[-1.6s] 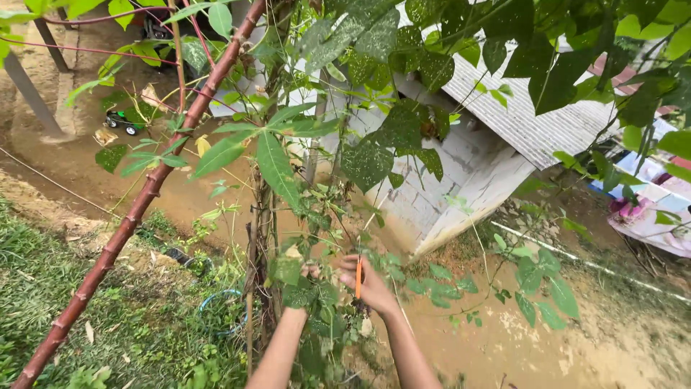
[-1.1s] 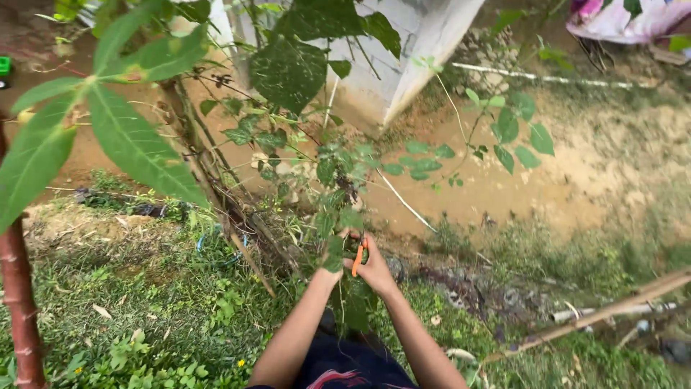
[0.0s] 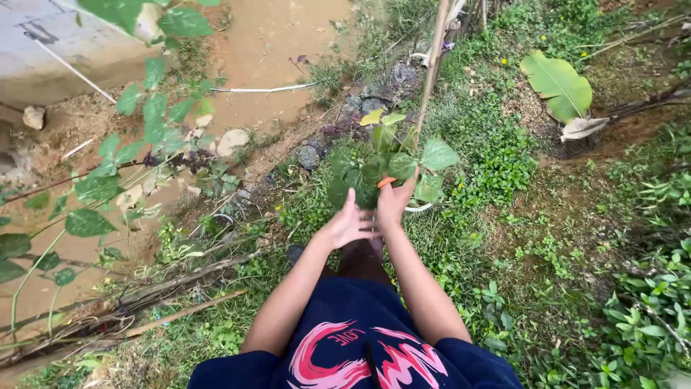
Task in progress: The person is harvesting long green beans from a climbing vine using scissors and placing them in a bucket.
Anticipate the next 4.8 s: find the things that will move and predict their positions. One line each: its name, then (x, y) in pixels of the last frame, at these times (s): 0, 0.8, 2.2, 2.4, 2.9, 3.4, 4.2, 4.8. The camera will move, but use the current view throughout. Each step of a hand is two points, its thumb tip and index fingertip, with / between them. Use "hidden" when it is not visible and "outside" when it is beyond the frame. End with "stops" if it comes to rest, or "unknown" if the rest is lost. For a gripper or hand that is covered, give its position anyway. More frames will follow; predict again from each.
orange-handled scissors: (385, 182) (398, 204) (390, 191) (391, 191) (398, 189) (365, 231) (251, 215) (143, 243)
bunch of green bean leaves: (383, 164) (399, 189) (404, 182) (404, 183) (370, 211) (370, 211) (370, 211) hidden
left hand: (353, 189)/(378, 204) (383, 194)/(386, 184) (382, 187)/(383, 171) (384, 190)/(382, 175) (384, 192)/(378, 173) (360, 215)/(354, 211) (220, 231)/(223, 224) (106, 253)/(114, 242)
right hand: (385, 171)/(412, 160) (393, 203)/(405, 201) (386, 196)/(397, 183) (387, 198)/(398, 181) (389, 194)/(402, 188) (362, 227)/(358, 230) (245, 222)/(251, 218) (138, 254)/(144, 248)

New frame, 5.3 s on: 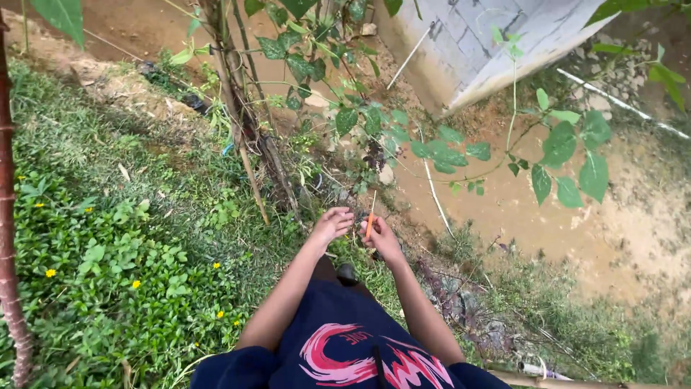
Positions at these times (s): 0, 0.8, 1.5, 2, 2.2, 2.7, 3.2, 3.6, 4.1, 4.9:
orange-handled scissors: (370, 221) (327, 183) (346, 167) (347, 161) (339, 159) (325, 187) (316, 185) (317, 186) (311, 179) (315, 184)
tangle of dry vine stems: hidden hidden (331, 126) (335, 146) (323, 151) (309, 171) (303, 172) (303, 171) (301, 173) (303, 179)
left hand: (342, 212)/(348, 209) (304, 169)/(311, 168) (342, 130)/(344, 130) (330, 139)/(329, 140) (323, 147)/(324, 149) (310, 170)/(309, 172) (306, 174)/(306, 177) (304, 172)/(305, 175) (303, 174)/(303, 177) (301, 183)/(307, 179)
right hand: (364, 225)/(363, 221) (320, 181)/(322, 184) (339, 165)/(340, 167) (342, 160)/(345, 157) (332, 160)/(340, 158) (317, 188)/(324, 192) (308, 186)/(313, 192) (309, 186)/(314, 191) (303, 180)/(307, 184) (303, 187)/(310, 181)

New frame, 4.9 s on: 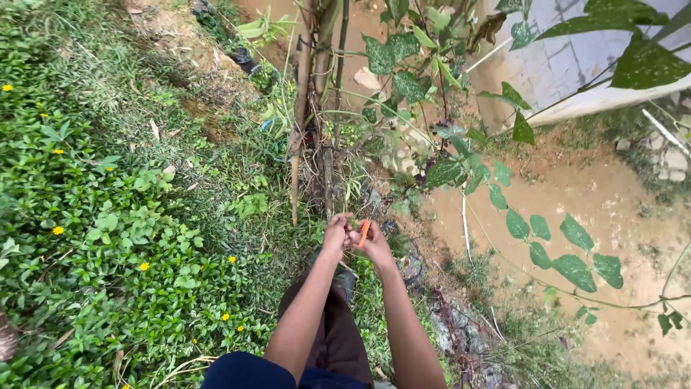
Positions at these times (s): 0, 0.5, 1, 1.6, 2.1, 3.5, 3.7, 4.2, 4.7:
orange-handled scissors: (364, 230) (350, 175) (348, 157) (359, 181) (364, 191) (354, 204) (362, 208) (363, 220) (352, 225)
tangle of dry vine stems: (347, 211) (324, 178) (327, 159) (344, 161) (342, 167) (335, 223) (338, 220) (350, 220) (343, 229)
left hand: (344, 217)/(352, 214) (327, 181)/(331, 177) (329, 166)/(335, 164) (347, 161)/(358, 163) (339, 168)/(345, 178) (322, 219)/(328, 224) (316, 203)/(322, 215) (345, 192)/(349, 211) (344, 211)/(349, 215)
right hand: (351, 232)/(358, 223) (333, 174)/(346, 161) (334, 155)/(350, 146) (349, 181)/(355, 173) (351, 189)/(361, 180) (348, 201)/(345, 200) (357, 209)/(352, 205) (357, 222)/(356, 217) (347, 229)/(347, 224)

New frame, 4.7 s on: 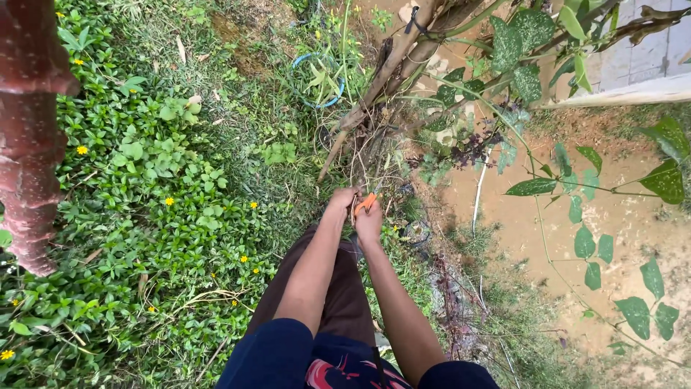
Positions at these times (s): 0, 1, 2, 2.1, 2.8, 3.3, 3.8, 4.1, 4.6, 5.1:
orange-handled scissors: (367, 202) (349, 212) (346, 219) (346, 218) (346, 206) (346, 207) (351, 206) (369, 189) (378, 167) (382, 167)
tangle of dry vine stems: (356, 203) (334, 224) (328, 228) (328, 228) (330, 226) (329, 227) (333, 227) (329, 215) (348, 194) (349, 200)
left hand: (361, 184)/(365, 189) (334, 192)/(339, 200) (329, 190)/(335, 198) (331, 192)/(336, 200) (335, 197)/(334, 204) (338, 202)/(337, 209) (341, 202)/(343, 210) (327, 178)/(333, 184) (335, 170)/(344, 173) (333, 175)/(343, 176)
right hand: (361, 205)/(361, 199) (342, 199)/(341, 220) (346, 206)/(334, 227) (345, 203)/(332, 223) (336, 193)/(336, 212) (341, 194)/(339, 211) (345, 193)/(341, 210) (356, 182)/(355, 190) (369, 164)/(378, 162) (376, 165)/(375, 162)

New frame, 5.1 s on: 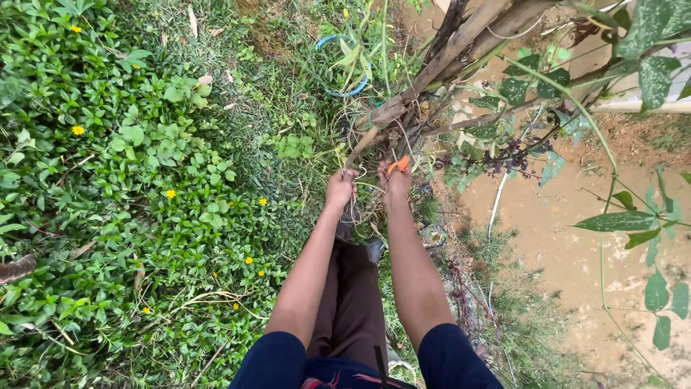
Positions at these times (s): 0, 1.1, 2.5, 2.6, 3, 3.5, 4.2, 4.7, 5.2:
orange-handled scissors: (398, 164) (372, 212) (371, 207) (369, 206) (363, 209) (364, 212) (355, 203) (365, 207) (366, 197)
tangle of dry vine stems: (364, 198) (357, 228) (348, 224) (349, 226) (350, 228) (335, 221) (338, 228) (339, 224) (340, 221)
left hand: (349, 172)/(359, 174) (359, 197)/(364, 200) (336, 195)/(329, 202) (340, 189)/(328, 199) (350, 190)/(354, 193) (341, 187)/(347, 195) (346, 195)/(353, 198) (342, 193)/(349, 191) (352, 185)/(357, 191)
right hand: (392, 161)/(391, 159) (363, 214)/(364, 207) (362, 207)/(361, 203) (360, 209)/(360, 205) (358, 217)/(355, 206) (350, 217)/(365, 212) (351, 210)/(365, 207) (355, 219)/(378, 210) (359, 205)/(373, 204)

